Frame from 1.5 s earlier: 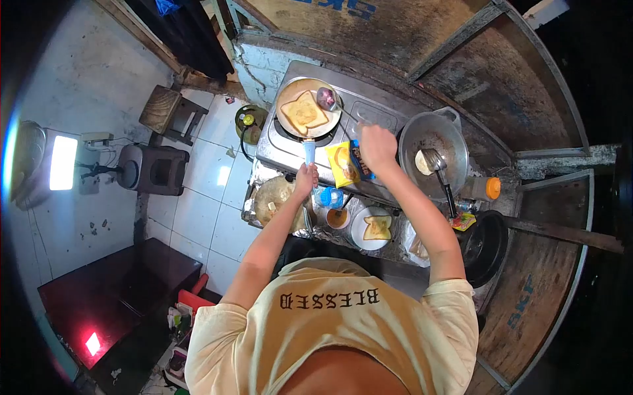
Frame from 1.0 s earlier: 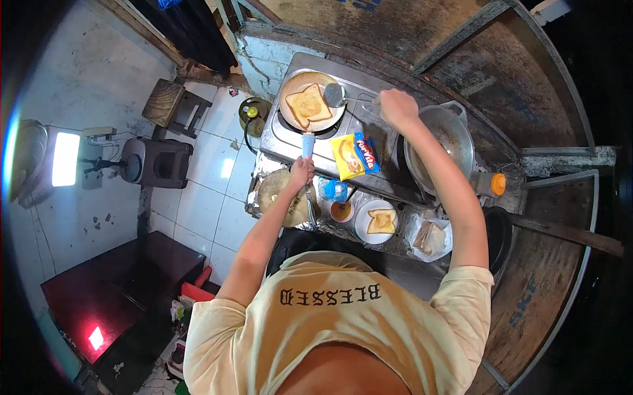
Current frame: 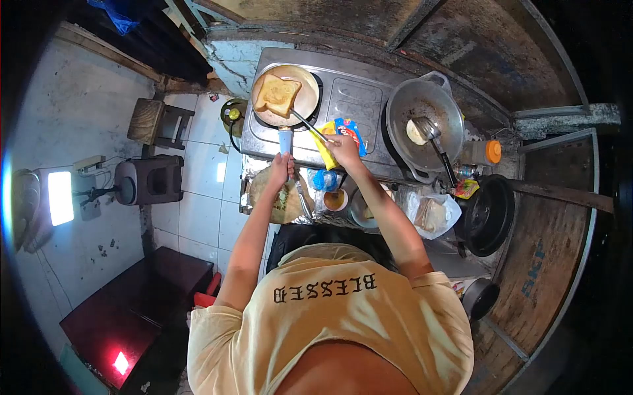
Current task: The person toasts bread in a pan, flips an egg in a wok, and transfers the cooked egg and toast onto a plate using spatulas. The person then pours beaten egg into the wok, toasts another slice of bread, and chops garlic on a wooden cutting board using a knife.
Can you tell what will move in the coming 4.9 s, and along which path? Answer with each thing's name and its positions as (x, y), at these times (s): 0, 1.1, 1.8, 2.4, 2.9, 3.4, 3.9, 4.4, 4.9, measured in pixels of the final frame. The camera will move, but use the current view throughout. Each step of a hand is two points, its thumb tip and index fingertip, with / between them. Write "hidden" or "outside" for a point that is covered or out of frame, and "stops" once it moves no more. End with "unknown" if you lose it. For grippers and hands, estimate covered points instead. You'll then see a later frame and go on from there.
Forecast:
round metal skimmer spoon: (302, 119) (294, 123) (307, 107) (297, 112) (296, 107) (295, 107) (298, 120) (306, 112) (305, 104)
right hand: (326, 144)/(325, 137) (329, 162)/(323, 143) (330, 132)/(327, 123) (319, 127)/(316, 127) (316, 121)/(315, 121) (311, 118)/(311, 119) (328, 136)/(325, 134) (333, 129)/(329, 123) (334, 124)/(326, 119)

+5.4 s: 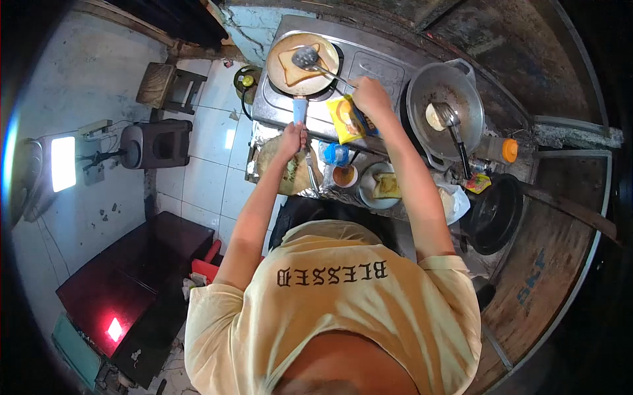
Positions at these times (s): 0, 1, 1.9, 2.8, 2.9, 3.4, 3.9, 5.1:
dark plastic stool: hidden hidden (376, 300) (344, 309) (348, 317) (350, 315) (331, 309) hidden
left hand: (301, 120)/(304, 128) (305, 121)/(313, 126) (305, 172)/(309, 172) (361, 257)/(361, 257) (363, 256)/(363, 255) (369, 230)/(366, 229) (373, 237)/(369, 234) (358, 262)/(357, 259)
right hand: (358, 88)/(349, 82) (350, 94)/(348, 86) (352, 233)/(355, 227) (328, 307)/(332, 307) (346, 316)/(349, 316) (354, 321)/(353, 321) (321, 313)/(319, 314) (410, 353)/(413, 345)

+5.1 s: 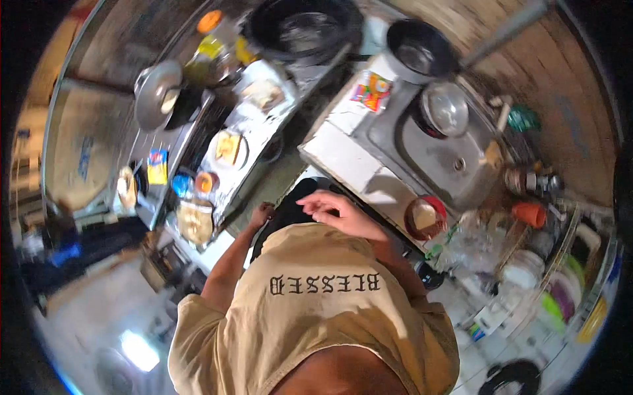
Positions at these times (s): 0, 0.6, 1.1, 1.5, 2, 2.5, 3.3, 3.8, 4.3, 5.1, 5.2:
small pink egg bowl: (206, 184) (206, 184) (206, 184) (206, 184) (203, 183) (163, 202) (141, 204) (137, 197) stops
metal fork: (192, 176) (192, 176) (192, 176) (190, 174) (201, 172) (154, 192) (134, 207) (134, 200) (134, 192) (139, 193) (135, 188)
left hand: (270, 206)/(272, 205) (228, 252)/(230, 250) (220, 251)/(223, 249) (201, 202)/(202, 201) (197, 182)/(199, 183) (148, 206)/(157, 196) (126, 208)/(134, 197) (124, 204)/(131, 193) (128, 200)/(135, 189) stops
right hand: (314, 219)/(304, 205) (116, 332)/(119, 332) (127, 243)/(127, 242) (190, 180)/(193, 173) (199, 170)/(202, 168) (155, 185)/(158, 184) (137, 201)/(136, 201) (138, 196)/(138, 193) (134, 182)/(136, 180) (142, 184)/(142, 183) (141, 187)/(141, 186)

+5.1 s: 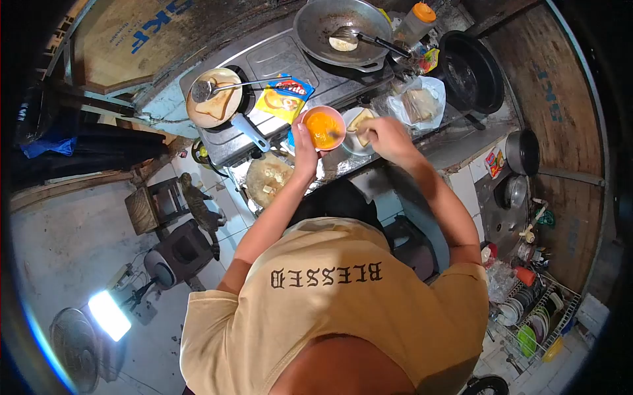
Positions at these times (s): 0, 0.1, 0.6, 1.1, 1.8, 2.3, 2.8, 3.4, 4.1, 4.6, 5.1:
small pink egg bowl: (322, 128) (321, 128) (325, 129) (319, 126) (322, 124) (320, 127) (336, 150) (326, 143) stops
metal fork: (347, 132) (346, 123) (344, 125) (343, 127) (346, 131) (342, 129) (361, 141) (336, 124) (328, 125) stops
black-handled slotted spatula: (370, 39) (370, 39) (370, 39) (370, 39) (370, 39) (370, 39) (370, 39) (370, 39) (370, 39) (370, 40) (380, 11)
left hand: (298, 124)/(309, 115) (297, 122)/(310, 112) (302, 122)/(313, 112) (293, 123)/(301, 111) (299, 117)/(310, 108) (297, 121)/(309, 112) (317, 144)/(329, 142) (315, 143)/(320, 142) (316, 163)/(322, 165) (331, 178)/(335, 181) (349, 159)/(351, 163)
right hand: (371, 129)/(367, 126) (368, 131)/(362, 129) (350, 118)/(346, 113) (365, 129)/(363, 128) (364, 127)/(362, 128) (364, 127)/(361, 127) (368, 141)/(370, 142) (334, 119)/(329, 124) (365, 127)/(367, 120) (402, 51)/(400, 38) (399, 7)/(401, 7)

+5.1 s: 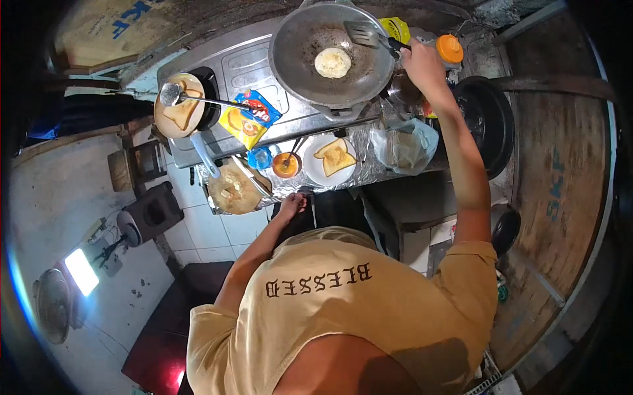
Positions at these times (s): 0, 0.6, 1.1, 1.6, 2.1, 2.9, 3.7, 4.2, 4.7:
black-handled slotted spatula: (385, 41) (384, 67) (377, 74) (356, 68) (346, 64) (347, 55) stops
round fried egg: (332, 63) (332, 63) (332, 63) (312, 54) (303, 46) (303, 40) stops
white plate: (329, 160) (329, 161) (331, 161) (330, 175) (306, 180) (294, 166) (291, 147) stops
golden toasted bread slice: (335, 157) (335, 158) (336, 158) (336, 172) (313, 176) (301, 161) (298, 142) (297, 138) (296, 137)
left hand: (302, 194)/(304, 197) (317, 175)/(313, 174) (316, 173)/(313, 168) (310, 187)/(308, 179) (285, 197)/(283, 189) (272, 185)/(268, 176) (269, 167)/(266, 159) (269, 164)/(266, 156) (267, 162)/(265, 155)
right hand: (404, 49)/(410, 48) (409, 54)/(412, 55) (407, 69)/(405, 70) (385, 65)/(382, 66) (376, 63)/(370, 64) (375, 57)/(370, 57) stops

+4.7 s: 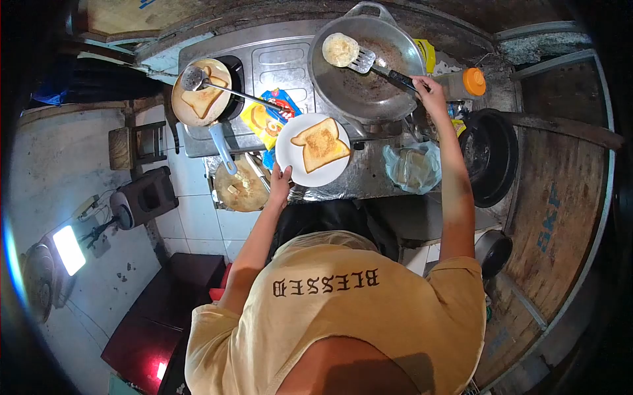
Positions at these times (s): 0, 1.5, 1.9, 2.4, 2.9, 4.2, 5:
black-handled slotted spatula: (384, 72) (379, 71) (372, 71) (373, 75) (374, 114) (371, 171) (418, 170)
round fried egg: (340, 49) (331, 70) (327, 75) (325, 79) (323, 131) (316, 192) (328, 170)
white plate: (313, 150) (308, 142) (307, 137) (305, 131) (305, 152) (308, 180) (315, 180)
golden toasted bread slice: (320, 145) (316, 136) (314, 132) (312, 127) (312, 151) (318, 178) (324, 178)
left hand: (289, 166)/(286, 158) (284, 158)/(279, 148) (282, 152)/(279, 143) (280, 146)/(277, 137) (281, 170)/(278, 161) (280, 201)/(277, 187) (284, 199)/(281, 185)
right hand: (414, 81)/(409, 79) (410, 78)/(407, 65) (405, 75)/(399, 62) (404, 81)/(398, 68) (418, 112)/(406, 95) (418, 158)/(418, 155) (484, 179)/(479, 158)

